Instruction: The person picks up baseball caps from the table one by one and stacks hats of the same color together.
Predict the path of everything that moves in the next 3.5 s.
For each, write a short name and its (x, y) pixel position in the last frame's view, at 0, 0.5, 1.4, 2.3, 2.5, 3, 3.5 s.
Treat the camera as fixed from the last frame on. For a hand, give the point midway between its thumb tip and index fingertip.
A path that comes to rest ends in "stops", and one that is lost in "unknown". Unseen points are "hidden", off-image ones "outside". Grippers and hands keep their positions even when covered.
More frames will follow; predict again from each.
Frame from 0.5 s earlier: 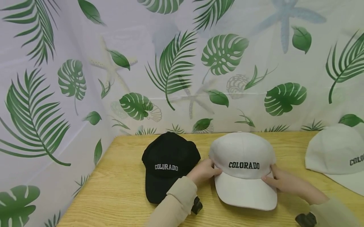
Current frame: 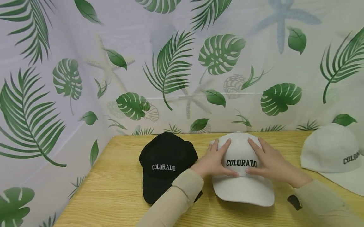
left hand: (236, 151) (235, 145) (233, 153) (224, 163) (227, 167) (226, 164) (229, 168)
right hand: (248, 150) (242, 145) (241, 153) unknown

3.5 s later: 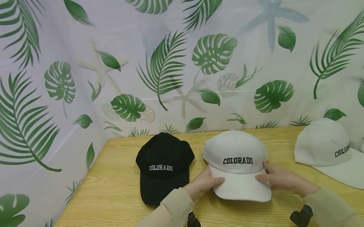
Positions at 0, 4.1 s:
stack of white Colorado caps: (237, 165) (236, 178)
white Colorado baseball cap: (330, 150) (272, 140)
left hand: (225, 166) (216, 166)
right hand: (258, 164) (305, 152)

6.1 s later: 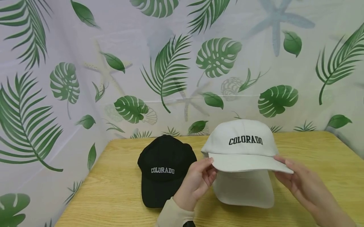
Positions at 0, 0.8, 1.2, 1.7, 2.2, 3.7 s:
stack of white Colorado caps: (242, 186) (242, 186) (242, 186) hidden hidden (242, 173)
white Colorado baseball cap: (243, 146) (239, 157) (240, 166) (240, 170) (240, 170) (236, 153)
left hand: (217, 156) (218, 162) (223, 175) (221, 176) (219, 178) (232, 145)

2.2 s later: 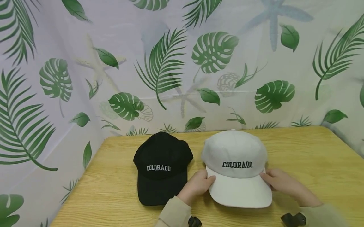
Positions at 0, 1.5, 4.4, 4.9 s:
white Colorado baseball cap: (236, 167) (233, 150) (258, 164) (259, 163)
left hand: (215, 175) (229, 142) (223, 158) (146, 155)
right hand: (258, 172) (240, 141) unknown

